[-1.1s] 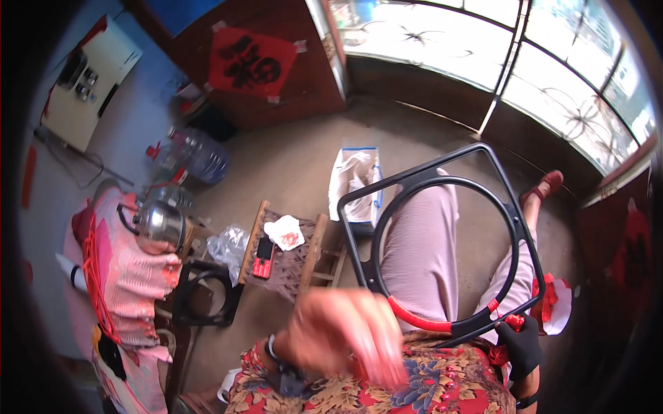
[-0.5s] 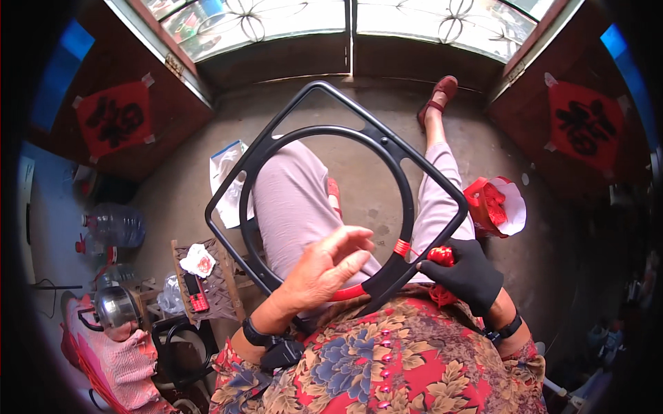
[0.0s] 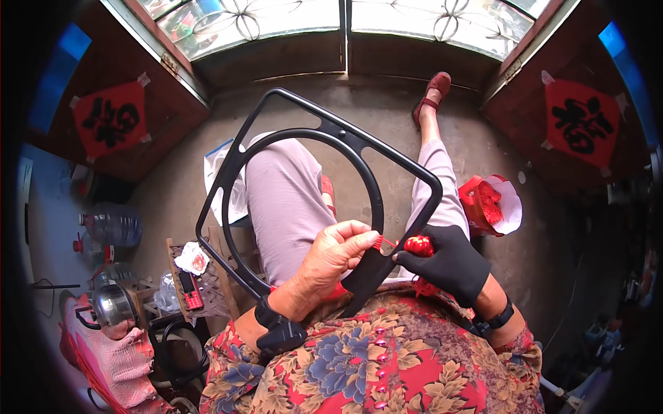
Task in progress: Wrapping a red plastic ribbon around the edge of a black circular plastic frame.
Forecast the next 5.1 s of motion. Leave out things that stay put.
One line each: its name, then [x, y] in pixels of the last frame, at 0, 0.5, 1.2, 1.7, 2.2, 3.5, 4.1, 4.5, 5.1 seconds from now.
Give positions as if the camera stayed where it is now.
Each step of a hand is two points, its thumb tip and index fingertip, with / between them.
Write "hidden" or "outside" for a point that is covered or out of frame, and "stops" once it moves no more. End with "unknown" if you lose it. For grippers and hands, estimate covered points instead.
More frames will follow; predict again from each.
bundle of red plastic ribbon: [421, 259] [434, 245] [490, 214] [400, 214] [378, 227] [489, 221] [391, 220] [398, 248] [370, 229]
left hand: [374, 233]/[376, 233] [369, 235]/[373, 232] [371, 233]/[375, 231] [381, 247]/[383, 247] [359, 219]/[380, 234] [374, 238]/[374, 241] [367, 230]/[373, 241] [375, 247]/[374, 246] [381, 238]/[385, 226]
right hand: [402, 260]/[410, 249] [451, 224]/[438, 216] [510, 219]/[502, 205] [410, 209]/[388, 177] [394, 220]/[377, 208] [501, 216]/[492, 209] [384, 224]/[373, 206] [401, 246]/[384, 235] [380, 215]/[365, 189]

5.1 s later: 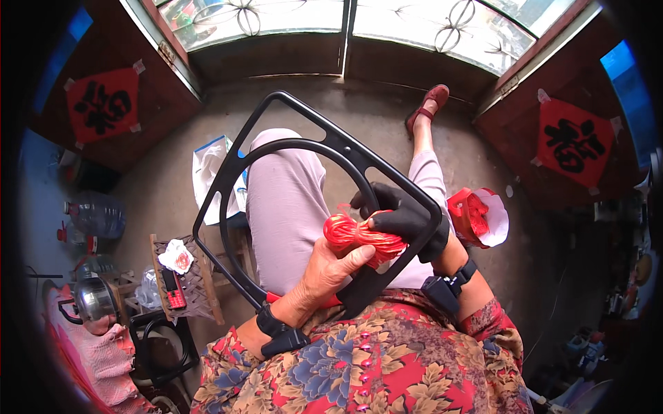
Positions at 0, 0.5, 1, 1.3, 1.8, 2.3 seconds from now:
bundle of red plastic ribbon: [363, 238] [357, 231] [514, 222] [524, 245] [396, 225] [370, 231]
left hand: [374, 248]/[377, 236] [344, 235]/[362, 244] [360, 250]/[369, 246] [361, 246]/[367, 245] [366, 249]/[365, 253] [365, 238]/[369, 249]
right hand: [374, 225]/[359, 197] [376, 220]/[359, 207] [523, 210]/[516, 204] [538, 233]/[528, 226] [397, 236]/[389, 219] [381, 220]/[364, 222]

